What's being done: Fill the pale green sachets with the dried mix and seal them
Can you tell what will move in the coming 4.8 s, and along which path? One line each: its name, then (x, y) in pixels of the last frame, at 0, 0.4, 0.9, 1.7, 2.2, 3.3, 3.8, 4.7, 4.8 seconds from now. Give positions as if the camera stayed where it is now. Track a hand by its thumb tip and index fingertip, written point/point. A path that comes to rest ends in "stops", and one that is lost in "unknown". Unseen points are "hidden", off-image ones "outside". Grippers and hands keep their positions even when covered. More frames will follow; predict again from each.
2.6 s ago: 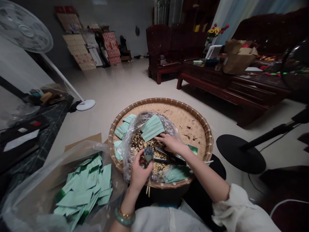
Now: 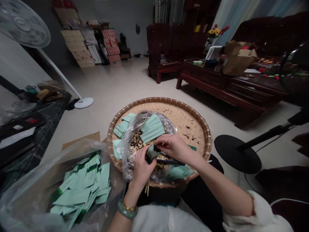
pale green sachet: (152, 153) (150, 153) (150, 154) (150, 155) (149, 158) (156, 155) (156, 161) stops
left hand: (152, 157)/(151, 145) (151, 157)/(149, 146) (151, 158)/(149, 146) (151, 158)/(149, 146) (153, 158)/(149, 146) (158, 166)/(157, 158) (156, 157)/(157, 155) (155, 166)/(155, 153) (154, 165)/(154, 152)
right hand: (158, 146)/(154, 147) (166, 138)/(162, 138) (155, 152)/(154, 154) (163, 140)/(162, 142) (155, 163)/(151, 160) (164, 149)/(163, 146) (159, 155)/(159, 153) (167, 167)/(162, 169) (164, 170)/(162, 171)

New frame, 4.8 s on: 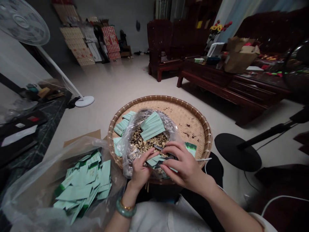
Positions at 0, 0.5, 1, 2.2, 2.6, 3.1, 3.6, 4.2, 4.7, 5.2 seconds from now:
pale green sachet: (155, 160) (154, 159) (151, 156) (148, 148) (148, 150) (154, 154) (155, 152) (155, 153) (154, 153) (146, 148)
black handheld heat sealer: (163, 151) hidden hidden (165, 155) (170, 142) (162, 143) (165, 141) (163, 143) (163, 143) (170, 139)
left hand: (154, 162)/(154, 150) (149, 162)/(154, 147) (155, 159)/(152, 145) (156, 159)/(151, 155) (154, 162)/(149, 157) (158, 166)/(156, 160) (158, 167)/(155, 160) (157, 166)/(155, 160) (157, 166)/(154, 160) (151, 159)/(147, 156)
right hand: (163, 166)/(161, 167) (159, 159)/(157, 160) (158, 152)/(156, 154) (165, 162)/(162, 148) (171, 148)/(169, 143) (165, 146)/(162, 145) (168, 144)/(164, 143) (165, 146)/(163, 143) (165, 146)/(163, 144) (172, 143)/(170, 141)

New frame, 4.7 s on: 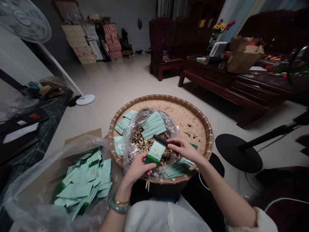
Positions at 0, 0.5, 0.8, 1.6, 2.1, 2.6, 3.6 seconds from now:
pale green sachet: (155, 153) (148, 148) (77, 185) stops
pale green sachet: hidden hidden hidden (149, 136) (152, 151) (149, 153) (156, 155)
black handheld heat sealer: (165, 142) (172, 139) (165, 150) (164, 147) stops
left hand: (158, 166)/(155, 159) (152, 159)/(148, 156) (128, 148)/(121, 139) (141, 147)/(141, 143) (155, 154)/(153, 151) (154, 155)/(152, 153) (145, 150)/(149, 147)
right hand: (167, 146)/(165, 143) (174, 143)/(171, 140) (166, 150)/(164, 146) (161, 136)/(157, 135) (165, 136)/(160, 130) (158, 146)/(154, 141) (161, 151)/(157, 159)

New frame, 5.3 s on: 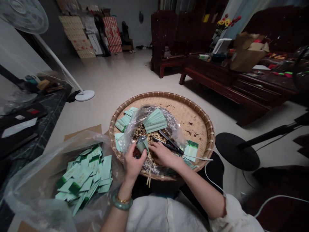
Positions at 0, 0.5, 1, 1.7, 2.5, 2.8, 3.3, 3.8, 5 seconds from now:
pale green sachet: (142, 145) (143, 145) (144, 145) (150, 147) stops
left hand: (144, 150)/(141, 143) (145, 149)/(142, 143) (146, 150)/(142, 141) (151, 150)/(150, 140) stops
right hand: (157, 158)/(146, 148) (156, 159)/(150, 153) (157, 156)/(151, 153) (162, 144)/(154, 143) (159, 140)/(152, 133) (158, 144)/(152, 140) (155, 142)/(151, 137) (152, 143)/(149, 143) (161, 139)/(160, 139)

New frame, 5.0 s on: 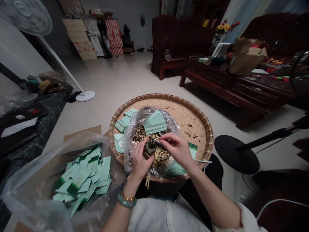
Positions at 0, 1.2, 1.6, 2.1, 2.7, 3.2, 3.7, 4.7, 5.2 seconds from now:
pale green sachet: (150, 148) (158, 147) (158, 151) (157, 155) (156, 161) (153, 152) (153, 153) (156, 152) (156, 151)
black handheld heat sealer: (172, 148) (172, 148) (172, 148) (172, 148) (172, 148) (166, 142) stops
left hand: (151, 151)/(148, 139) (157, 157)/(154, 152) (157, 150)/(158, 149) (155, 148)/(154, 147) (158, 151)/(160, 153) (159, 151)/(159, 150) (160, 153)/(159, 152) (153, 152)/(155, 156) (152, 151)/(154, 158)
right hand: (161, 141)/(159, 140) (168, 141)/(169, 144) (163, 145)/(162, 137) (159, 142)/(166, 150) (155, 144)/(157, 149) (165, 148)/(164, 136) (170, 146)/(166, 138) stops

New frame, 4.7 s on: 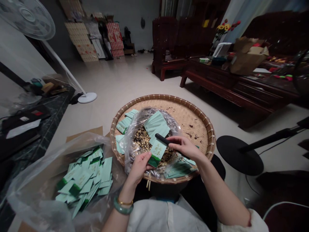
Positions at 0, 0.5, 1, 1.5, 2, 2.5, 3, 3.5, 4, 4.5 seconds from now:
pale green sachet: (157, 153) (157, 152) (157, 152) (152, 149) (157, 154) (127, 146) (80, 185) stops
pale green sachet: hidden hidden hidden hidden hidden (159, 137) (156, 138) (158, 151) (154, 151) (152, 153)
black handheld heat sealer: (166, 141) (166, 141) (166, 142) (171, 142) (172, 153) stops
left hand: (153, 153)/(156, 157) (153, 152)/(154, 159) (153, 153)/(155, 160) (147, 150)/(150, 155) (151, 154)/(153, 154) (130, 154)/(138, 152) (146, 151)/(145, 146) (153, 152)/(152, 146) (154, 154)/(148, 151) (151, 156)/(147, 154)
right hand: (168, 145)/(165, 142) (169, 145)/(166, 140) (167, 146)/(166, 141) (175, 147)/(173, 139) (170, 141)/(167, 139) (174, 134)/(167, 137) (164, 134)/(161, 131) (171, 144)/(165, 146) (167, 147)/(164, 136) (165, 148)/(163, 148)

